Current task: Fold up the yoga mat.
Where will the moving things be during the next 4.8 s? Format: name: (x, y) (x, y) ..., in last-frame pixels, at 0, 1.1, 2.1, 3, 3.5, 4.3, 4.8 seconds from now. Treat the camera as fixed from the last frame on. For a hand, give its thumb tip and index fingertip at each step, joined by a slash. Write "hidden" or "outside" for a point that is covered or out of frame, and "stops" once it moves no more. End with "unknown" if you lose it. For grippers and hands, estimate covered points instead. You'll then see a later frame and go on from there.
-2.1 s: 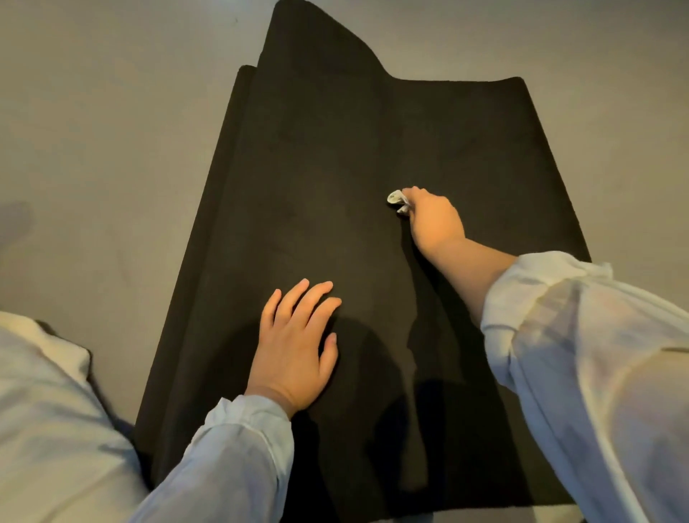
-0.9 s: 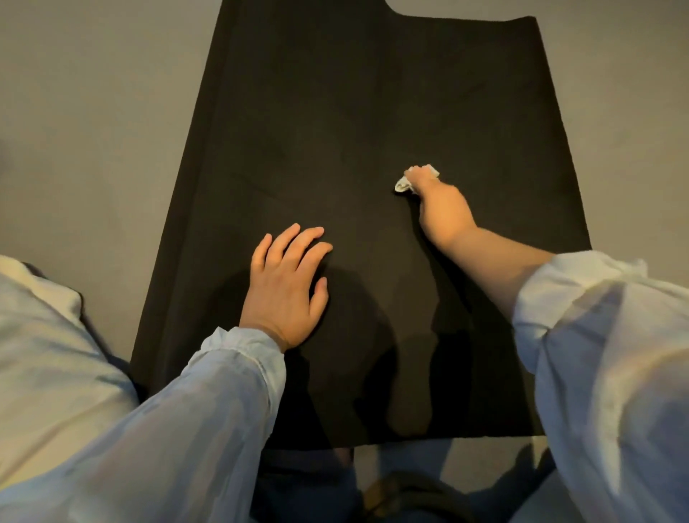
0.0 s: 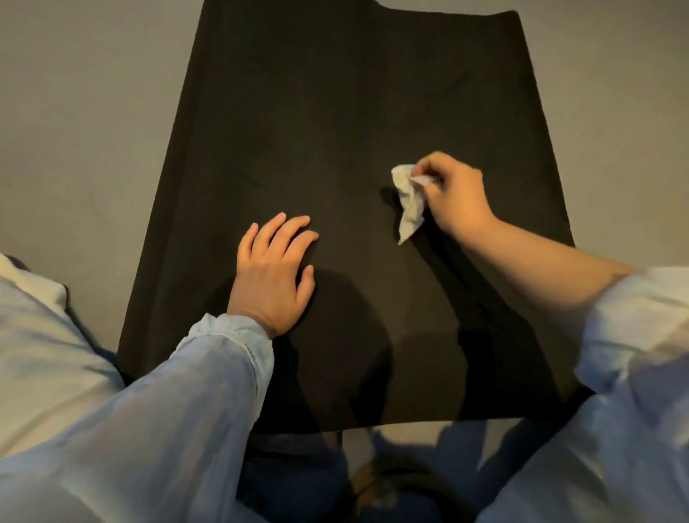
crumpled white wipe: (409, 198) (380, 268) (389, 261) (406, 191) (375, 410) (450, 355) (439, 307)
black folded yoga mat: (357, 189) (357, 189) (357, 189) (357, 189) (357, 189) (367, 293) (353, 240)
left hand: (309, 264)/(308, 236) (307, 265)/(294, 218) (307, 263)/(295, 217) (308, 263)/(296, 217) (319, 270)/(317, 226) (307, 457)/(279, 422) (342, 303)/(347, 267)
right hand: (420, 184)/(413, 182) (389, 265)/(381, 245) (394, 261)/(390, 268) (420, 195)/(409, 190) (377, 409)/(363, 405) (452, 349)/(445, 334) (445, 302)/(437, 292)

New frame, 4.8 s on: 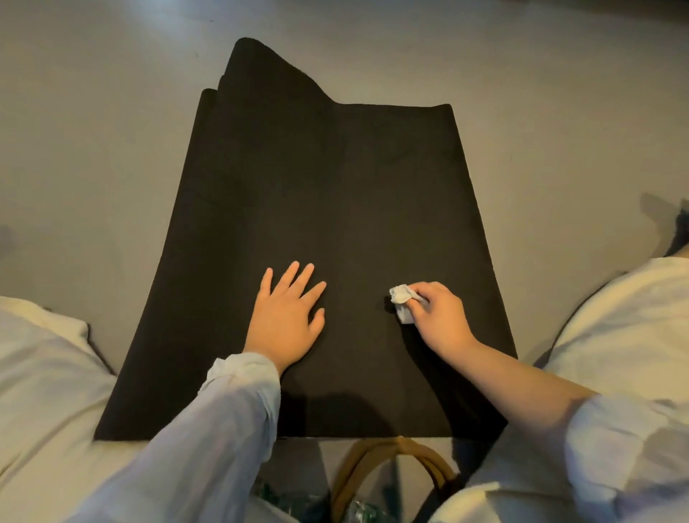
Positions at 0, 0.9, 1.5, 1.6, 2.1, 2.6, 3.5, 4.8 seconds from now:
crumpled white wipe: (404, 301) (349, 303) (380, 201) (381, 195) (338, 287) (359, 298) (370, 299) (416, 231)
black folded yoga mat: (325, 250) (318, 225) stops
left hand: (323, 305)/(325, 277) (306, 300)/(317, 287) (307, 302)/(318, 288) (308, 301)/(317, 288) (307, 302)/(317, 286) (304, 304)/(317, 283) (317, 284)/(321, 276) (330, 284)/(326, 264)
right hand: (408, 296)/(401, 290) (357, 304)/(352, 304) (388, 200)/(383, 199) (390, 193)/(385, 192) (343, 285)/(336, 286) (367, 295)/(358, 296) (368, 298)/(365, 296) (417, 228)/(424, 226)

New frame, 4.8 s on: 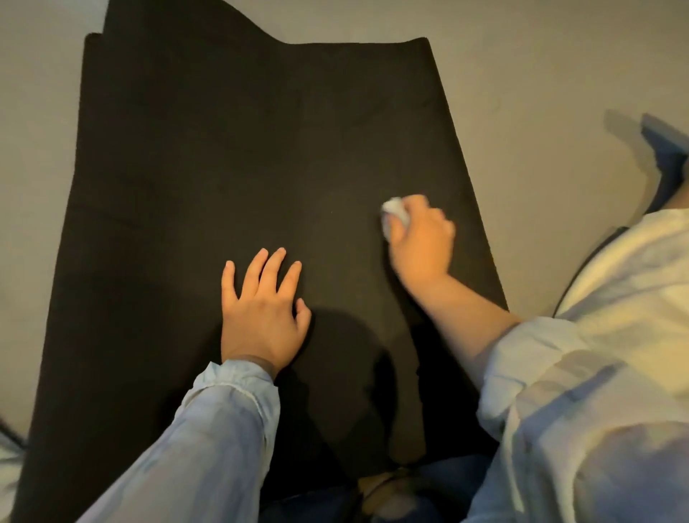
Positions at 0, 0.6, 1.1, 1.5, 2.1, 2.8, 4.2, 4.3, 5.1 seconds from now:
crumpled white wipe: (394, 215) (468, 248) (367, 206) (337, 306) (370, 238) (366, 351) (407, 402) (420, 395) (431, 380)
left hand: (294, 299)/(287, 269) (294, 296)/(288, 266) (294, 298)/(286, 267) (294, 297)/(287, 266) (294, 294)/(288, 262) (306, 261)/(298, 224) (324, 311)/(322, 271) (340, 334)/(350, 299) (438, 378)/(405, 337)
right hand: (395, 212)/(402, 207) (483, 246)/(489, 246) (371, 210)/(368, 206) (333, 315)/(327, 312) (366, 244)/(361, 233) (368, 360)/(364, 366) (408, 406)/(395, 405) (414, 398)/(404, 386) (427, 385)/(413, 377)

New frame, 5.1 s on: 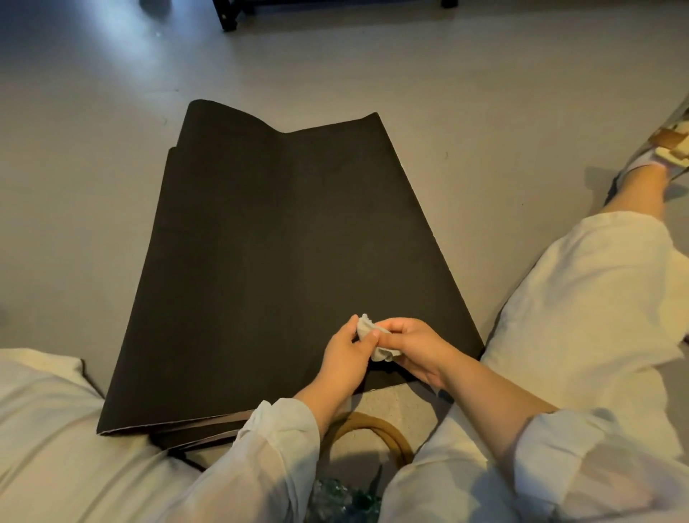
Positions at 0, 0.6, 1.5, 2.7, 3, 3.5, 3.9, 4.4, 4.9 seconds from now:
crumpled white wipe: (374, 336) (312, 316) (343, 367) (338, 368) (389, 345) (414, 304) (458, 348) (393, 340) (313, 345)
left hand: (375, 330)/(359, 311) (322, 319)/(307, 310) (324, 363)/(333, 334) (322, 369)/(329, 344) (324, 363)/(330, 335) (322, 363)/(328, 335) (323, 364)/(329, 336) (323, 364)/(329, 336) (302, 365)/(305, 320)
right hand: (368, 338)/(359, 333) (428, 320)/(421, 314) (342, 377)/(333, 346) (342, 378)/(338, 367) (390, 348)/(388, 355) (413, 322)/(419, 308) (458, 366)/(457, 351) (407, 355)/(400, 348) (318, 355)/(315, 346)

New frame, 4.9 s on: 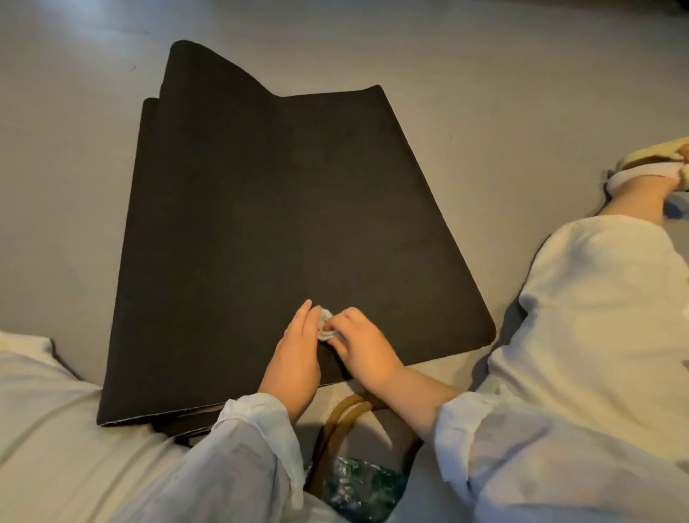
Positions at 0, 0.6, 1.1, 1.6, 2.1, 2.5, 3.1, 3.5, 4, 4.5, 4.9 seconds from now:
crumpled white wipe: (325, 325) (500, 285) (309, 303) (443, 247) (388, 275) (426, 235) (423, 250) (365, 234) (424, 244) (310, 279) (454, 246)
left hand: (315, 345)/(319, 299) (314, 344)/(323, 304) (311, 341)/(299, 290) (319, 327)/(299, 285) (319, 324)/(296, 282) (304, 306)/(294, 292) (287, 305)/(278, 288) (288, 300)/(279, 286) stops
right hand: (332, 334)/(327, 326) (506, 297)/(507, 289) (315, 318)/(311, 314) (443, 259)/(444, 257) (389, 283)/(385, 280) (426, 246)/(427, 247) (430, 252)/(429, 245) (364, 240)/(369, 248) (432, 243)/(435, 226) (308, 298)/(310, 290) (456, 246)/(464, 238)

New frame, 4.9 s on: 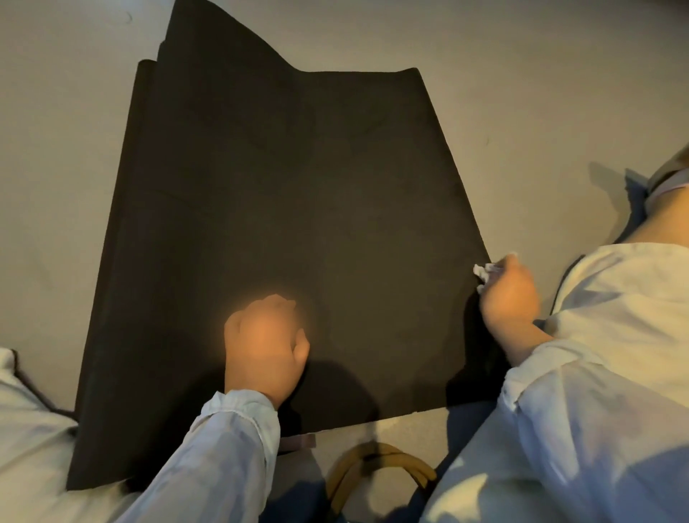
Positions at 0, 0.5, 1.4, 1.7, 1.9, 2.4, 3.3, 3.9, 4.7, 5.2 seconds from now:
crumpled white wipe: (487, 274) (330, 274) (321, 241) (429, 227) (477, 224) (333, 206) (322, 180) (491, 195) (467, 237) (308, 243)
right hand: (490, 275)/(498, 266) (326, 293)/(324, 279) (329, 255)/(319, 242) (442, 241)/(438, 238) (493, 237)/(491, 235) (348, 219)/(339, 214) (329, 196)/(316, 194) (495, 201)/(496, 202) (477, 255)/(470, 246) (310, 258)/(303, 244)

